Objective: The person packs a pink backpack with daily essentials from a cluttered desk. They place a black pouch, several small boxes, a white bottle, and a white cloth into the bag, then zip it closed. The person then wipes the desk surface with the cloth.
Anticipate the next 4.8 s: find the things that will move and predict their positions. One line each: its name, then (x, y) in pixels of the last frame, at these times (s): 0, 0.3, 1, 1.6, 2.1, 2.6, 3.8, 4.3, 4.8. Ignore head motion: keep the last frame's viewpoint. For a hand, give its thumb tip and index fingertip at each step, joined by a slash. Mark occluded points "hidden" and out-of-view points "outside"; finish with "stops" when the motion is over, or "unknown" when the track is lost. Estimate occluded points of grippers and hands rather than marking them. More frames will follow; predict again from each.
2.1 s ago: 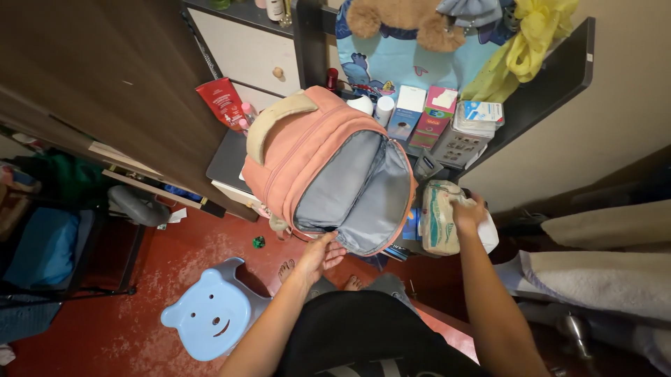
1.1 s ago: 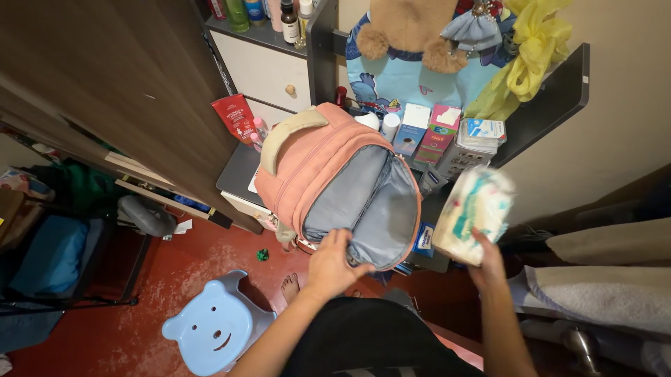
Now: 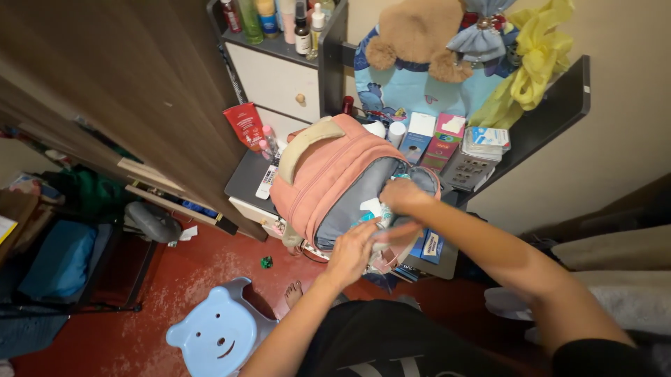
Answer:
pack of wet wipes: (374, 214) (394, 194) (394, 194) hidden hidden hidden hidden hidden hidden
silver Vaseline tube: hidden hidden hidden (395, 200) (402, 201) (400, 193) (385, 227) hidden hidden
blue packet: (429, 245) (429, 245) (429, 245) (429, 245) (429, 245) (433, 241) (399, 177) (392, 190) hidden
left hand: (372, 237)/(379, 223) (381, 224)/(377, 239) (379, 230)/(379, 240) (376, 232)/(363, 229) (395, 225)/(385, 197) (393, 225)/(396, 204) (399, 186)/(393, 172) (379, 203)/(376, 199) (386, 197)/(379, 186)
right hand: (392, 206)/(385, 204) (447, 158)/(443, 149) (454, 174)/(455, 174) (391, 183)/(387, 172) (458, 205)/(465, 197) (419, 248)/(441, 249) (404, 207)/(419, 181) (406, 209)/(416, 188) (378, 206)/(386, 187)

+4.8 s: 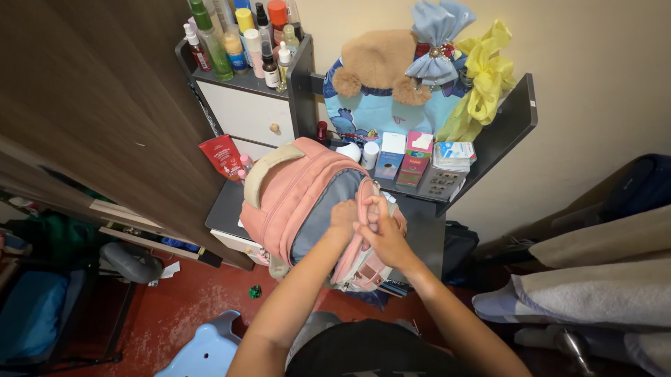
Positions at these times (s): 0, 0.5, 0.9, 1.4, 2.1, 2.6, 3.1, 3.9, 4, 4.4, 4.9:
pink backpack: (318, 213) (325, 213) (326, 217) (324, 217) (328, 209) (332, 208) (364, 219) (227, 289) (208, 314) (183, 362) outside
left hand: (367, 215)/(359, 204) (339, 252)/(332, 230) (330, 215)/(315, 194) (343, 177)/(341, 174) (310, 269)/(312, 268) (283, 175)/(267, 159) (361, 158)/(348, 158) outside outside outside outside
right hand: (357, 226)/(364, 207) (377, 185)/(373, 174) (371, 164)/(381, 179) (348, 184)/(343, 169) (354, 166)/(356, 159) (328, 196)/(346, 217) (408, 199)/(400, 208) (255, 291)/(241, 289) (224, 297)/(221, 308) (181, 332)/(188, 339) (197, 369)/(202, 361)

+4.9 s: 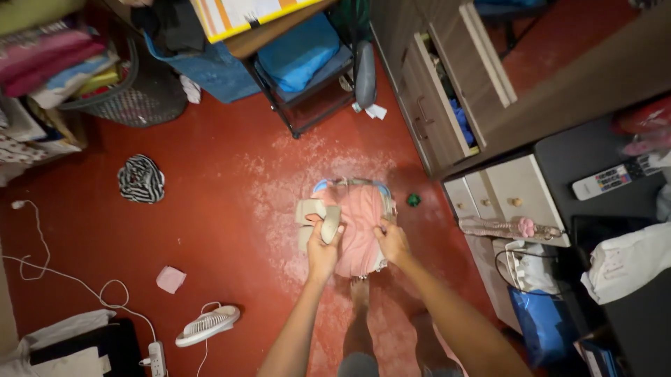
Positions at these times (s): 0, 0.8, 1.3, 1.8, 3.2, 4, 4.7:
pink backpack: (351, 228) (339, 217) (341, 211) (320, 191) stops
folded white cloth: (629, 262) (629, 262) (629, 262) (629, 262) outside outside outside
left hand: (342, 228)/(336, 220) (334, 227)/(331, 222) (343, 217)/(321, 198) (498, 237)/(497, 213) (631, 302)/(633, 281) (670, 333)/(656, 323) (660, 305)/outside
right hand: (375, 227)/(379, 223) (368, 229)/(372, 227) (404, 230)/(404, 225) (550, 270)/(558, 267) (637, 285)/(647, 274) outside outside

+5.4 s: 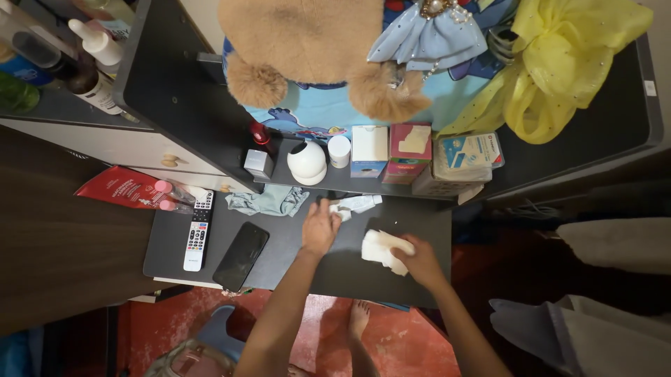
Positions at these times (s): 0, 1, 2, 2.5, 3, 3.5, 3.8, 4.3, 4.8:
folded white cloth: (385, 250) (400, 251) (307, 279) (305, 222) (229, 369) outside (223, 376) (241, 300) (256, 298)
crumpled white tissue: (348, 207) (345, 231) (226, 358) hidden hidden hidden hidden hidden hidden
pale blue cloth: (267, 200) (267, 200) (267, 200) (266, 184) (160, 337) outside outside outside (169, 363)
left hand: (335, 214)/(330, 205) (346, 226)/(343, 220) (225, 331)/(238, 341) outside outside/(172, 376) outside outside outside (193, 320)/(201, 326)
right hand: (393, 251)/(395, 245) (413, 251)/(411, 239) (300, 256)/(296, 241) (291, 202)/(289, 183) (211, 334)/(206, 318) outside (195, 357)/(199, 349) (246, 291)/(244, 278) (227, 281)/(228, 260)

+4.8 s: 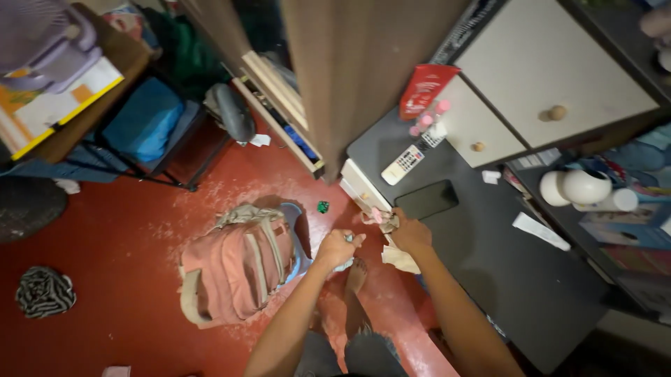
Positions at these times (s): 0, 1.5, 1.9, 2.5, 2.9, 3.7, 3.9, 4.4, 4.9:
folded white cloth: (401, 259) (468, 255) (493, 264) (574, 272) (554, 336) (449, 275) (431, 280) (416, 302) (380, 280)
pale blue cloth: (344, 258) (410, 249) (466, 189) (444, 258) (386, 204) (374, 256) (367, 245) (295, 240) (328, 258)
black phone with pink braided strap: (427, 200) (452, 190) (481, 189) (615, 140) (596, 255) (433, 205) (373, 226) (343, 285) (377, 217)
left hand: (363, 237)/(355, 245) (421, 259)/(426, 243) (443, 204)/(470, 188) (445, 274)/(469, 253) (388, 216)/(387, 201) (379, 260)/(385, 247) (359, 254)/(366, 241) (306, 248)/(320, 238) (349, 257)/(350, 244)
right hand: (388, 227)/(395, 211) (461, 217)/(455, 220) (486, 223)/(475, 220) (592, 210)/(579, 196) (549, 281)/(538, 280) (458, 243)/(456, 234) (415, 248)/(422, 243) (383, 280)/(364, 268) (389, 252)/(394, 233)

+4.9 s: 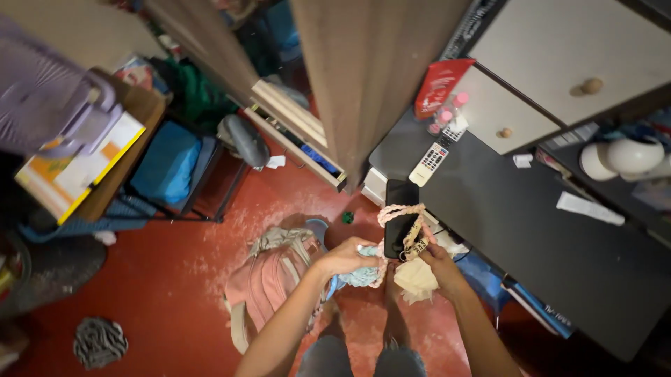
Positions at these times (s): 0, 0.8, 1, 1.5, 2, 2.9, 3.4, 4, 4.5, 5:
folded white cloth: (415, 281) (486, 317) (483, 297) (415, 253) (433, 260) (439, 171) (455, 198) (540, 268) (540, 282) (487, 195)
pale blue cloth: (362, 269) (393, 223) (388, 234) (371, 258) (368, 253) (380, 243) (404, 185) (445, 194) (474, 201) (420, 217)
black phone with pink braided strap: (402, 218) (489, 248) (475, 233) (388, 218) (385, 208) hidden hidden hidden hidden hidden
white desk drawer: (375, 186) (396, 200) (392, 208) (371, 231) (374, 233) hidden hidden hidden hidden hidden
small white tissue piece: hidden (455, 118) (455, 118) (455, 118) (455, 118) (445, 127) (457, 152) (556, 252) (561, 269) hidden
small white paper scrap: (522, 160) (522, 160) (522, 160) (522, 160) (522, 160) (522, 160) (522, 160) (509, 168) hidden hidden
left hand: (381, 264)/(380, 250) (396, 204)/(391, 203) (389, 215)/(385, 214) (374, 240)/(364, 238) (374, 236)/(364, 234) (395, 230)/(393, 223) (409, 163)/(404, 165) (493, 187)/(506, 166) (481, 208)/(476, 192) (422, 201)/(425, 188)
right hand: (420, 251)/(421, 231) (500, 288)/(498, 270) (492, 265)/(490, 246) (404, 226)/(402, 219) (437, 234)/(435, 219) (446, 145)/(447, 131) (465, 175)/(468, 158) (550, 243)/(553, 227) (556, 259)/(554, 247) (495, 190)/(501, 165)

